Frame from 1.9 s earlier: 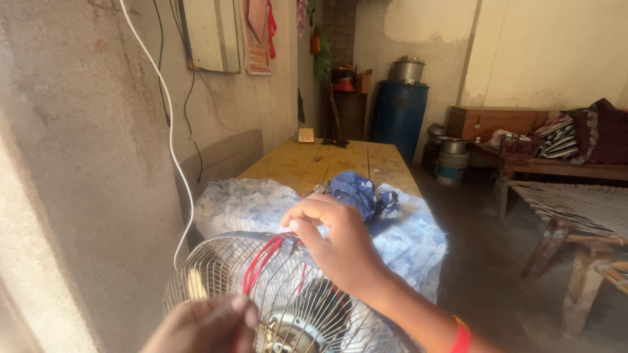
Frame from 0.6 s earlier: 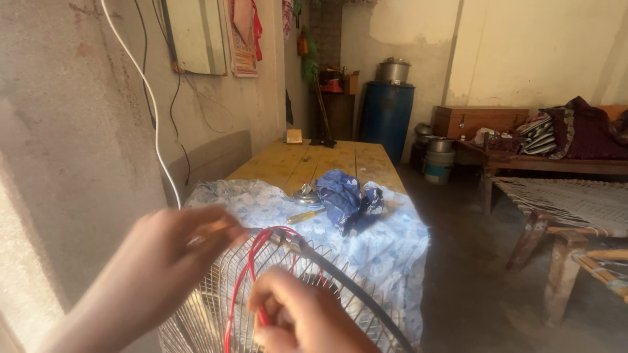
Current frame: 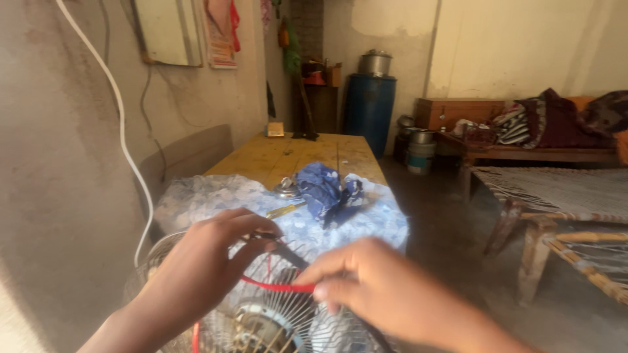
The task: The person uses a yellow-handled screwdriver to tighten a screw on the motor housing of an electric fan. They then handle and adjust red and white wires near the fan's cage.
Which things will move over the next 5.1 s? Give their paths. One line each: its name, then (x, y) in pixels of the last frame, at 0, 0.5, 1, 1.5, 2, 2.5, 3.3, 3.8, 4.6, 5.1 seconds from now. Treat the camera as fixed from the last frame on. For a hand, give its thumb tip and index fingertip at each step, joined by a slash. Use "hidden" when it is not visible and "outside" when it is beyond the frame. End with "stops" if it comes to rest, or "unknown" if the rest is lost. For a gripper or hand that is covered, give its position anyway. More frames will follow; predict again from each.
red power cord with green plug: (261, 284) (284, 248) (269, 236) (238, 228) (233, 241) (234, 237) (228, 238) (266, 289) (234, 243) (228, 246)
left hand: (269, 248)/(275, 231) (274, 247)/(271, 242) (278, 246)/(265, 208) (278, 244)/(237, 179) (202, 251)/(207, 236) (224, 286)/(227, 255) (235, 294)/(242, 296) (310, 265)/(306, 274) (237, 210)/(246, 220) (207, 232)/(225, 219)
right hand: (320, 296)/(296, 288) (331, 228)/(319, 227) (287, 207)/(272, 210) (223, 208)/(212, 202) (222, 222)/(212, 224) (231, 208)/(231, 208) (231, 209)/(232, 209) (255, 180)/(242, 193) (264, 224)/(248, 211) (250, 239)/(246, 219)

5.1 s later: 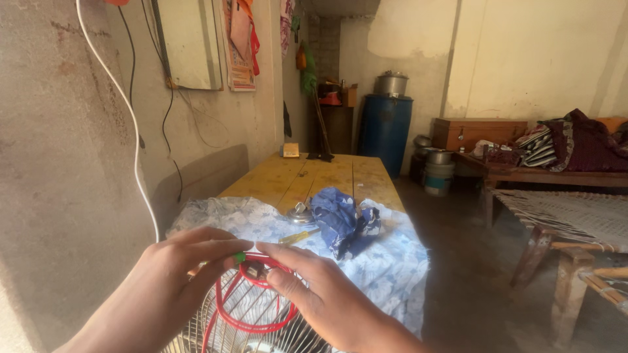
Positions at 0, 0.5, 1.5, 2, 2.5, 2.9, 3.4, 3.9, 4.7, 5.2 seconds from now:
red power cord with green plug: (247, 278) (249, 278) (249, 289) (249, 286) (248, 274) (245, 270) (243, 270) (244, 268) (300, 308) (300, 308)
left hand: (227, 263)/(245, 248) (219, 277)/(227, 266) (224, 298)/(233, 287) (232, 299)/(232, 281) (223, 274)/(229, 265) (221, 259)/(239, 230) (230, 291)/(230, 268) (228, 332)/(223, 282) (171, 176)/(200, 161) (250, 133)/(233, 74)
right hand: (270, 273)/(266, 248) (271, 256)/(252, 256) (264, 262)/(254, 269) (270, 263)/(252, 268) (256, 248)/(246, 257) (264, 238)/(249, 240) (285, 224)/(260, 238) (269, 250)/(255, 248) (274, 180)/(266, 143) (299, 147)/(260, 143)

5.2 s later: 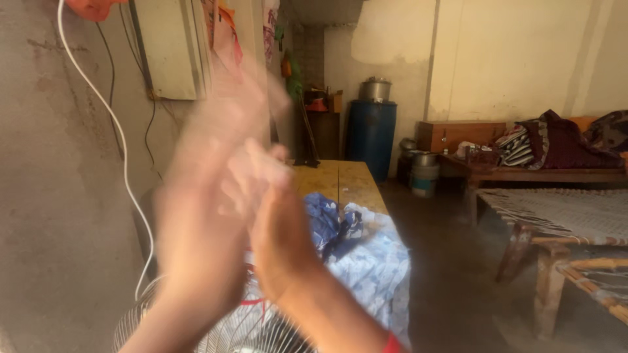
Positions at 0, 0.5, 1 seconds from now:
left hand: (211, 142)/(198, 89) (198, 160)/(244, 155) (254, 183)/(251, 135)
right hand: (266, 155)/(233, 152) (254, 176)/(231, 154) (285, 172)/(260, 153)

